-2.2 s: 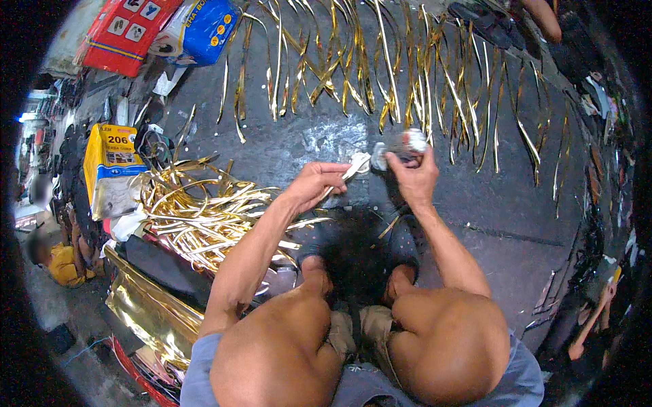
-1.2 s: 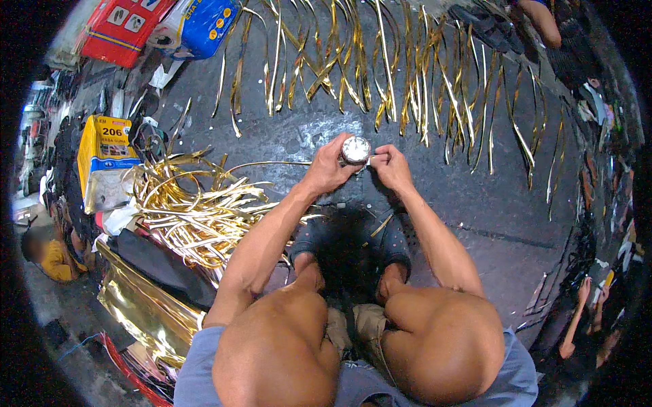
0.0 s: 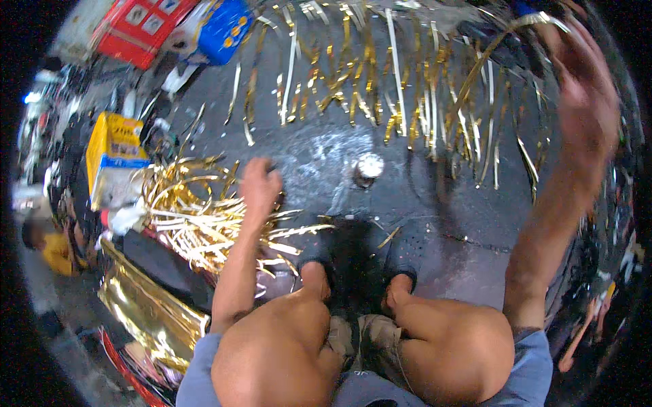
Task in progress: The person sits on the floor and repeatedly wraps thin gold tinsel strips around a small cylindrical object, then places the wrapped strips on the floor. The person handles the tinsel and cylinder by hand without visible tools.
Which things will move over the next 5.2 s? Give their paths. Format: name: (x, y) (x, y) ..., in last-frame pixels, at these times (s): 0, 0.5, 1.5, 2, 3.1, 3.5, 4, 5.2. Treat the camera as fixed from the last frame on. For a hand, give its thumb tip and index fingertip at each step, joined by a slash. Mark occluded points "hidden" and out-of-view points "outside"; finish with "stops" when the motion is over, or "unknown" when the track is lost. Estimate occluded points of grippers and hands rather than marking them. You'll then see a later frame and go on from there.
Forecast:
small cylindrical bottle with white end: (367, 169) (367, 169) (370, 158) (401, 159) (361, 181) (367, 177) (363, 174) (370, 174)
thin gold strip: (494, 46) (430, 35) hidden hidden hidden hidden hidden hidden
thin gold strip: hidden (227, 180) (326, 196) (284, 191) (299, 190) (508, 178) outside hidden
thin gold strip: hidden hidden hidden hidden hidden hidden (217, 160) (309, 165)
left hand: (273, 175)/(270, 164) (236, 201)/(235, 197) (340, 187)/(349, 175) (344, 179)/(347, 175) (361, 187)/(370, 165) (361, 186)/(372, 162) (214, 167)/(206, 152) (301, 175)/(306, 167)
right hand: (572, 49)/(566, 22) (456, 77)/(458, 80) (359, 168)/(381, 155) (388, 165)/(411, 152) (410, 168)/(413, 168) (598, 215)/(594, 170) outside (367, 185)/(377, 159)

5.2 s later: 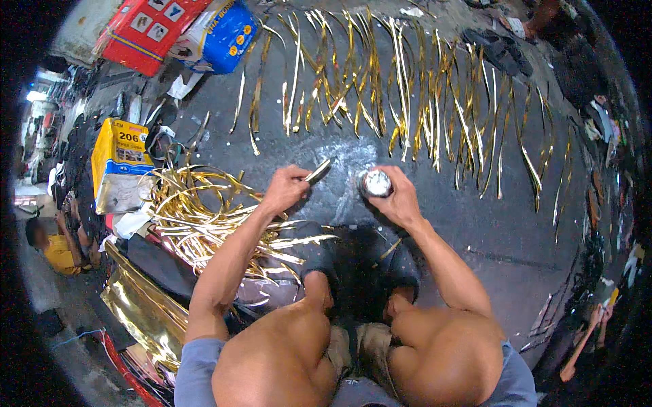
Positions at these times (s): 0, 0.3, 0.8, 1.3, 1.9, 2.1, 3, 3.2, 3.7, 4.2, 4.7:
small cylindrical bottle with white end: (374, 184) (389, 169) (414, 171) (368, 181) (372, 179) (367, 181) (370, 180) (370, 180) (370, 180) (399, 166) (379, 176)
thin gold strip: (314, 174) (339, 192) (283, 183) (287, 175) (318, 182) (428, 194) (591, 116) (559, 158) hidden hidden hidden
thin gold strip: hidden hidden hidden hidden hidden hidden (227, 169) (247, 164) (236, 176) (266, 179) (328, 210)
left hand: (306, 184)/(311, 176) (337, 199)/(348, 186) (347, 191)/(350, 188) (367, 194)/(369, 166) (370, 190)/(371, 166) (368, 192)/(370, 169) (228, 171)/(219, 171) (246, 167)/(236, 168) (243, 174)/(237, 172) (264, 185)/(263, 181) (335, 207)/(347, 194)
right hand: (371, 194)/(382, 169) (379, 176)/(396, 163) (400, 179)/(421, 169) (371, 195)/(383, 170) (415, 178)/(425, 170) (510, 198)/(519, 175) (598, 147)/(599, 149) (549, 200)/(545, 196) (384, 203)/(401, 165) (395, 171)/(408, 158) (369, 186)/(396, 166)

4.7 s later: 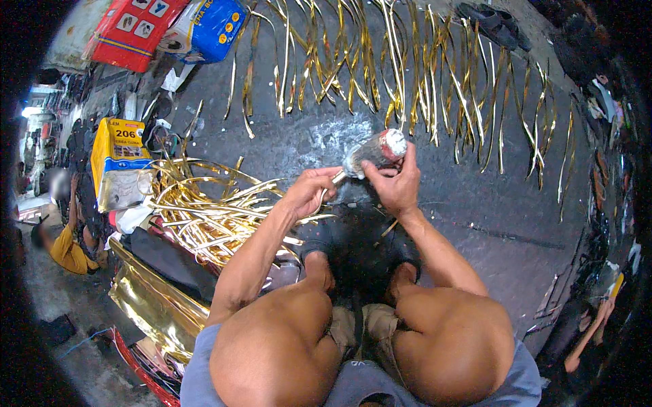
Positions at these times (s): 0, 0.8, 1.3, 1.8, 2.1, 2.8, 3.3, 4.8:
small cylindrical bottle with white end: (376, 152) (369, 157) (370, 160) (377, 157) (374, 156) (346, 156) (346, 156) (427, 145)
thin gold strip: (326, 189) (294, 174) (301, 169) (463, 161) (574, 83) (590, 167) hidden hidden
thin gold strip: hidden hidden hidden hidden hidden hidden (265, 147) (314, 167)
left hand: (333, 186)/(345, 172) (360, 166)/(362, 142) (365, 168)/(371, 145) (366, 167)/(374, 144) (366, 170)/(373, 138) (238, 201)/(245, 193) (263, 155)/(254, 158) (334, 163)/(336, 161)
right hand: (366, 162)/(393, 141) (367, 172)/(379, 144) (380, 159)/(387, 152) (572, 172)/(574, 147) (625, 147)/(620, 124) (581, 186)/(581, 185) (489, 175)/(488, 171) (411, 149)/(437, 135)

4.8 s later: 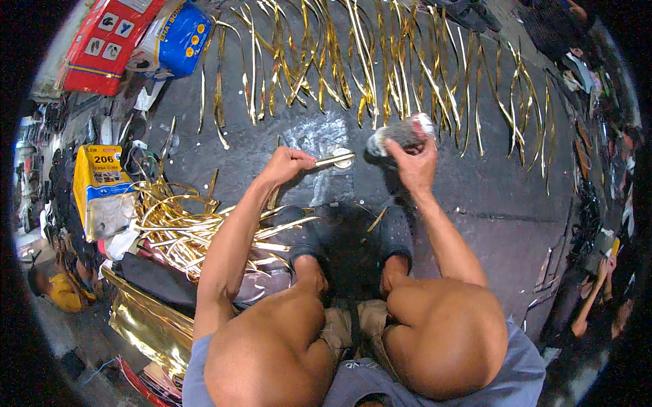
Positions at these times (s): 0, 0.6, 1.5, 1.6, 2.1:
small cylindrical bottle with white end: (402, 135) (341, 158) (352, 152) (357, 151) (330, 158)
thin gold strip: (290, 171) (268, 185) (436, 153) (470, 102) (585, 58)
left hand: (311, 165)/(313, 162) (344, 170)/(344, 139) (342, 165)/(347, 140) (347, 166)/(350, 138) (210, 194)/(199, 183)
right hand: (387, 142)/(412, 125) (348, 166)/(355, 142) (582, 158)/(570, 117) (596, 147)/(586, 107) (580, 62)/(576, 54)

